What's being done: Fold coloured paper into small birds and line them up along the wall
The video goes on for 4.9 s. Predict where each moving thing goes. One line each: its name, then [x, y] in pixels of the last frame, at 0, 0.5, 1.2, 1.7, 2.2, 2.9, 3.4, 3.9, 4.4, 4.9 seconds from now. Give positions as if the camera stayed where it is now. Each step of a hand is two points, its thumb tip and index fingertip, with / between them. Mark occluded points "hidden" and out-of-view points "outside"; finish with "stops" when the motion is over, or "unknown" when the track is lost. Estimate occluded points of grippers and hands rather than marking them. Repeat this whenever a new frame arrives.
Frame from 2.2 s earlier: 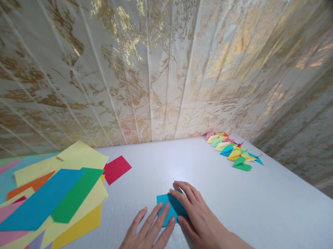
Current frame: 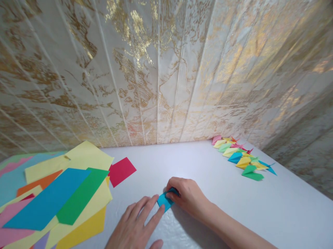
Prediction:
small blue origami paper: [166, 200] [167, 199] [167, 198] [168, 200] [171, 209] [165, 213] [165, 212] [165, 211] stops
left hand: [157, 230]/[163, 208] [160, 231]/[164, 213] [164, 236]/[165, 213] [158, 233]/[161, 214] [162, 239]/[167, 218] unknown
right hand: [170, 195]/[165, 194] [171, 195]/[164, 190] [169, 205]/[164, 190] [184, 197]/[168, 180] [177, 201]/[172, 213] [173, 219]/[178, 220] [175, 215]/[178, 217] [175, 214]/[179, 216] [175, 214]/[179, 216] [177, 223]/[171, 209]

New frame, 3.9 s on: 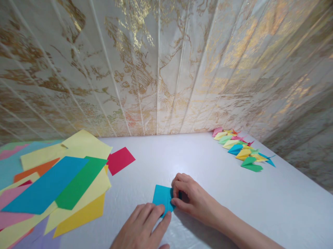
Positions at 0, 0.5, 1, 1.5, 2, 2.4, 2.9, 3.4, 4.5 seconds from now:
left hand: [171, 239]/[169, 216] [173, 242]/[171, 216] [168, 241]/[168, 218] [165, 239]/[168, 219] [166, 243]/[169, 219] [167, 247]/[169, 219] [164, 233]/[167, 219] [150, 218]/[162, 211] [159, 199]/[158, 207]
right hand: [173, 202]/[177, 203] [174, 201]/[178, 203] [175, 209]/[170, 196] [180, 200]/[169, 194] [180, 199]/[170, 195] [177, 211]/[168, 196] [191, 197]/[178, 188] [180, 207]/[170, 220] [171, 228]/[166, 223]

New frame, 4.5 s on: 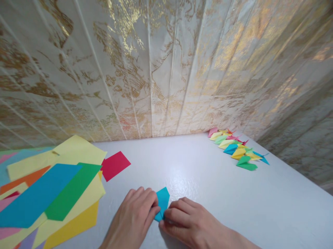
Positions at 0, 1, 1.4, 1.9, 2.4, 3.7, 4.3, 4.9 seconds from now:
left hand: [155, 203]/[154, 212] [155, 204]/[159, 204] [154, 202]/[159, 204] [153, 202]/[159, 203] [154, 203]/[158, 204] [150, 210]/[155, 205] [146, 205]/[153, 210] [149, 217]/[158, 209]
right hand: [167, 233]/[162, 228] [167, 234]/[160, 227] [167, 236]/[161, 228] [166, 235]/[156, 226] [165, 234]/[160, 225] [164, 235]/[156, 222] [174, 232]/[165, 236] [168, 231]/[154, 231]

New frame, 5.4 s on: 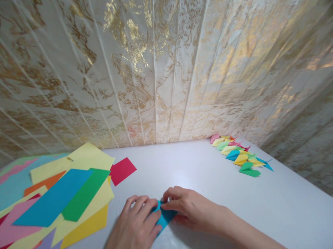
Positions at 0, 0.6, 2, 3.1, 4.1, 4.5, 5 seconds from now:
small blue origami paper: [164, 214] [163, 217] [164, 216] [157, 220] [154, 220] [159, 217] [154, 220]
left hand: [158, 222]/[161, 213] [161, 226]/[162, 215] [157, 224]/[160, 216] [152, 209]/[158, 207] [149, 210]/[160, 205] [146, 210]/[160, 201] [141, 224]/[158, 207]
right hand: [173, 218]/[160, 216] [174, 221]/[162, 218] [170, 230]/[160, 218] [171, 208]/[158, 212] [161, 225]/[154, 225] [187, 211]/[177, 220] [161, 220]/[159, 204]

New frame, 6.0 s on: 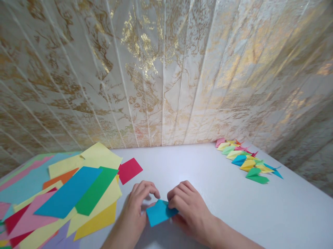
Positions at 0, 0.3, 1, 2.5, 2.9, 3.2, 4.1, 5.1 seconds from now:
small blue origami paper: [160, 212] [163, 207] [163, 199] [165, 198] [162, 198] stops
left hand: [150, 206]/[157, 203] [149, 229]/[162, 212] [156, 199]/[153, 206] [156, 200]/[163, 202] [156, 205]/[167, 199] [154, 203]/[165, 202] [157, 202]/[164, 203] [156, 200]/[155, 187]
right hand: [171, 207]/[170, 212] [172, 208]/[170, 210] [173, 195]/[166, 195] [172, 211]/[164, 211] [175, 211]/[165, 211] [169, 214]/[163, 212] [173, 200]/[165, 202] [166, 196]/[152, 195]

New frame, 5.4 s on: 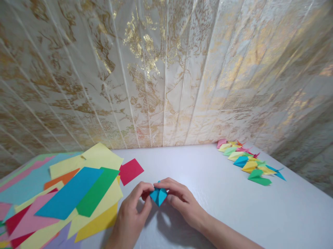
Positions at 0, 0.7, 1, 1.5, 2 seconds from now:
left hand: [149, 196]/[153, 193] [159, 202]/[158, 200] [156, 193]/[153, 204] [156, 192]/[154, 203] [158, 192]/[155, 201]
right hand: [165, 197]/[154, 190] [165, 190]/[166, 194] [163, 195]/[164, 187] [163, 206]/[158, 205] [160, 202]/[157, 201]

